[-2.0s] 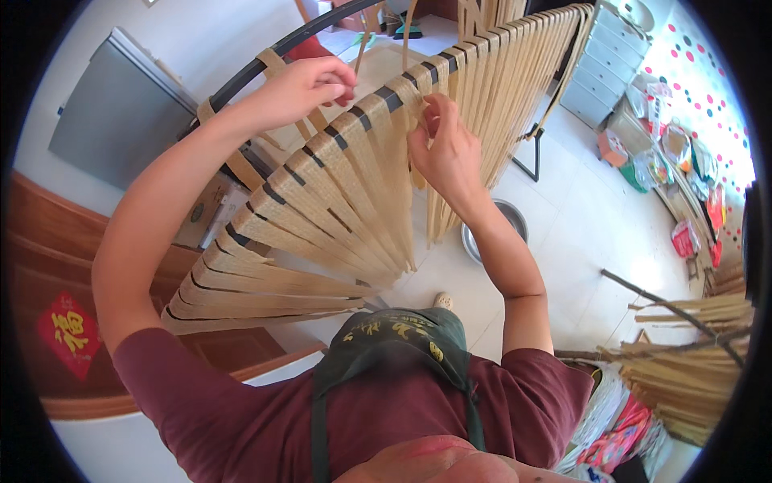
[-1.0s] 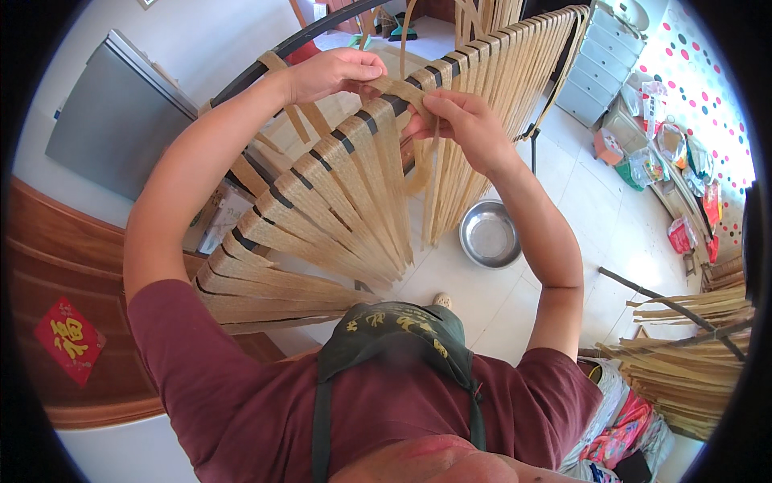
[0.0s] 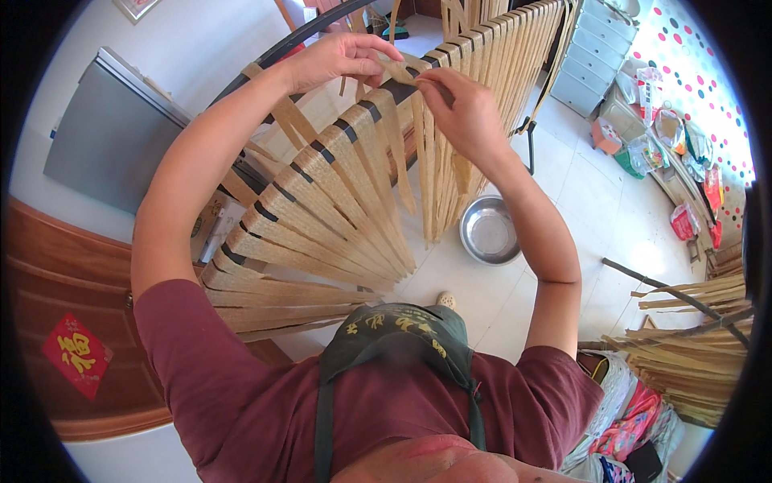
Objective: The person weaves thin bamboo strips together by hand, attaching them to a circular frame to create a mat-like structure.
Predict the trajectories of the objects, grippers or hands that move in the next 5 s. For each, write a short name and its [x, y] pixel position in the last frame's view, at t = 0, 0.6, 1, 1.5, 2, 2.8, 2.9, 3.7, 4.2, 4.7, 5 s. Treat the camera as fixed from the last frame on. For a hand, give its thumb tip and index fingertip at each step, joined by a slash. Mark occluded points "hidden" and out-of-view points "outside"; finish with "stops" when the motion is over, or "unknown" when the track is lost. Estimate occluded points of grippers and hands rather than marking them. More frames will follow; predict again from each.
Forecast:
flat tan strip: [403, 72] [408, 91] [399, 91] [399, 91] [399, 91] [385, 125] [388, 136] [406, 145] [408, 137] [396, 139] [396, 139]
thin tan strip offcut: hidden hidden hidden hidden hidden hidden hidden hidden hidden [463, 222] [454, 207]
left hand: [383, 68]/[394, 66] [385, 68]/[384, 85] [399, 78]/[411, 64] [397, 59]/[406, 56] [406, 52]/[405, 68] [398, 242]/[406, 221] [407, 229]/[407, 207] [423, 215]/[430, 210] [425, 193]/[424, 195] [418, 199]/[413, 190] [459, 228]/[457, 214]
right hand: [424, 87]/[421, 82] [428, 105]/[426, 116] [418, 97]/[440, 77] [431, 79]/[425, 62] [439, 76]/[430, 82] [426, 183]/[417, 179] [430, 188]/[420, 186] [451, 196]/[445, 191] [452, 200]/[452, 190] [464, 201]/[452, 195] [464, 199]/[447, 188]

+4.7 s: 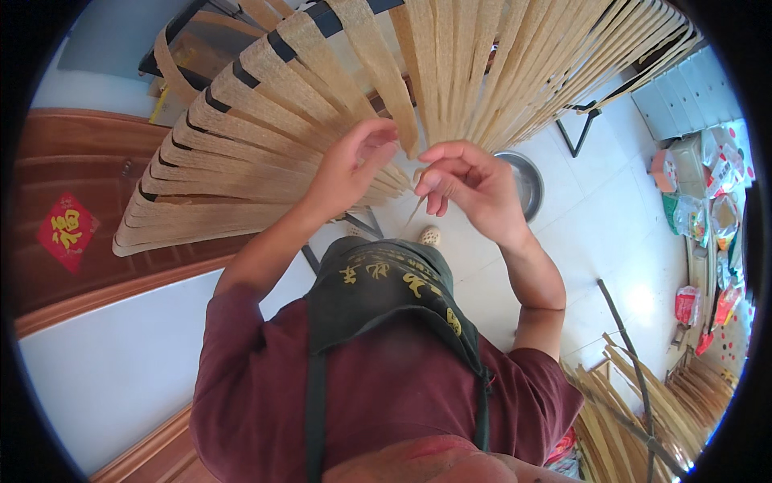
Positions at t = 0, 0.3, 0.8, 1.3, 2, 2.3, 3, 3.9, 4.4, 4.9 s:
thin tan strip offcut: [419, 203] [418, 178] [351, 203] [147, 219] [177, 44] [182, 44] hidden hidden hidden hidden
left hand: [389, 147]/[391, 133] [411, 207]/[421, 187] [339, 238]/[352, 230] [153, 248]/[159, 236] [174, 59]/[181, 61] [178, 64]/[184, 67] [159, 50]/[173, 46] [355, 11]/[386, 1] outside outside
right hand: [432, 179]/[421, 163] [434, 174]/[420, 151] [371, 173]/[354, 155] [141, 176]/[126, 179] [167, 23]/[167, 23] [172, 28]/[177, 15] outside [404, 38]/outside [448, 52]/[468, 23] [459, 38]/[480, 2]

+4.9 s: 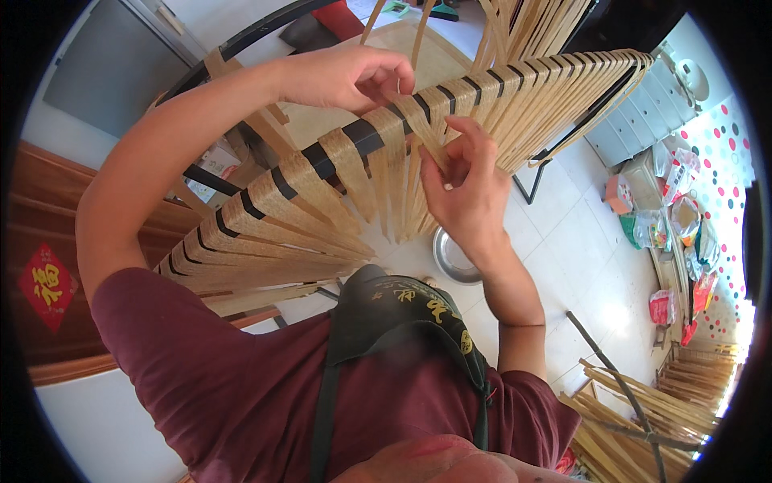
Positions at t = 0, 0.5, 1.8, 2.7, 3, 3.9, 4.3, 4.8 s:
flat tan strip: [419, 126] [420, 113] [443, 96] [435, 112] stops
left hand: [380, 114]/[408, 97] [405, 86]/[397, 94] [417, 74]/[414, 78] [421, 89]/[432, 86] [433, 112]/[457, 96] [443, 72]/[442, 82] [449, 89]/[468, 78] [455, 65]/[474, 64]
right hand: [425, 158]/[444, 126] [442, 142]/[426, 149] [461, 122]/[448, 126] [464, 139]/[483, 126] [449, 138]/[486, 108] [483, 115]/[459, 134] [479, 125]/[505, 109] [498, 114]/[501, 104]

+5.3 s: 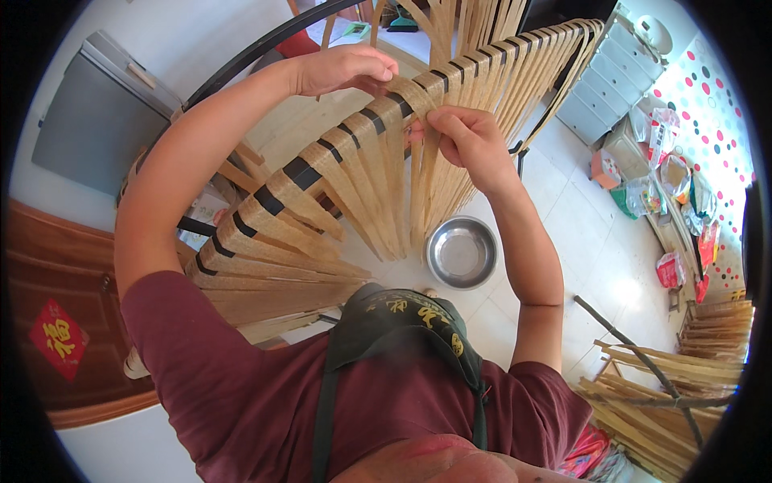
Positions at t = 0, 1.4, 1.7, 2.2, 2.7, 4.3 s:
long flat tan strip: hidden hidden [450, 77] [450, 77] [444, 69] [441, 137]
left hand: [390, 74]/[394, 93] [409, 58]/[406, 76] [408, 83]/[415, 90] [426, 80]/[442, 65] [413, 78]/[434, 61] [384, 73]/[400, 59]
right hand: [433, 114]/[418, 127] [450, 94]/[431, 109] [450, 98]/[440, 107] [453, 99]/[466, 79] [455, 86]/[464, 74] [452, 190]/[448, 190]

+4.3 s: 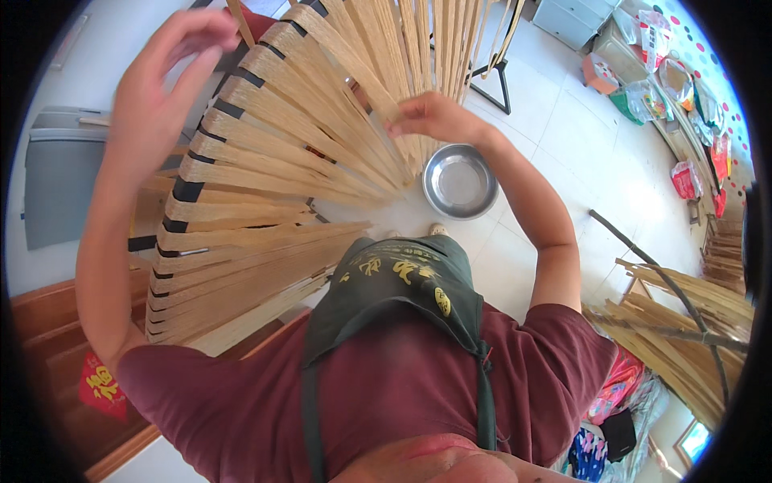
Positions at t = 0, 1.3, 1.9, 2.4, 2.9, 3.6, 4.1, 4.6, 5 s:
long flat tan strip: [362, 75] [378, 134] [382, 138] [391, 137] [388, 139] [391, 142] [388, 144] stops
left hand: [217, 57]/[231, 32] [416, 204]/[410, 195] [413, 203]/[411, 199] [414, 206]/[413, 203] [411, 203]/[408, 197] [411, 205]/[410, 200] [412, 207]/[412, 207] [412, 207]/[413, 205] [412, 213]/[411, 212]
right hand: [393, 128]/[392, 129] [423, 201]/[422, 197] [423, 202]/[422, 201] [423, 201]/[421, 200] [420, 205]/[420, 199] [421, 206]/[423, 203] [423, 208]/[424, 207] stops

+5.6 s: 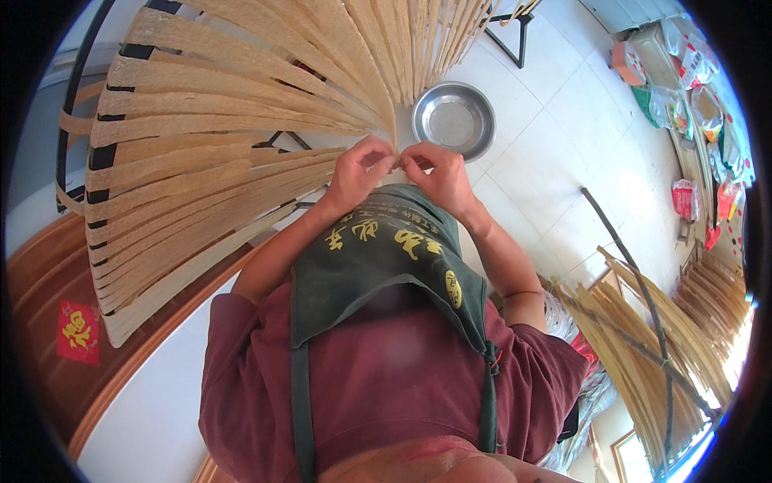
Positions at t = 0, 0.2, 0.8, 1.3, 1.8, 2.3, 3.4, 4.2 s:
long flat tan strip: [372, 82] [371, 82] [367, 83] [371, 84] [369, 85] [363, 85] [374, 85] [354, 28]
left hand: [389, 161]/[391, 158] [391, 158]/[392, 154] [392, 152]/[390, 158] [395, 158]/[391, 161] [394, 161]/[389, 164] [391, 164]/[388, 165] [401, 160]/[394, 151] [399, 152]/[396, 138]
right hand: [408, 163]/[405, 158] [408, 160]/[406, 156] [409, 156]/[410, 149] [411, 164]/[409, 156] [409, 165]/[409, 158] [410, 166]/[409, 160] [410, 163]/[408, 157] [410, 142]/[409, 135]

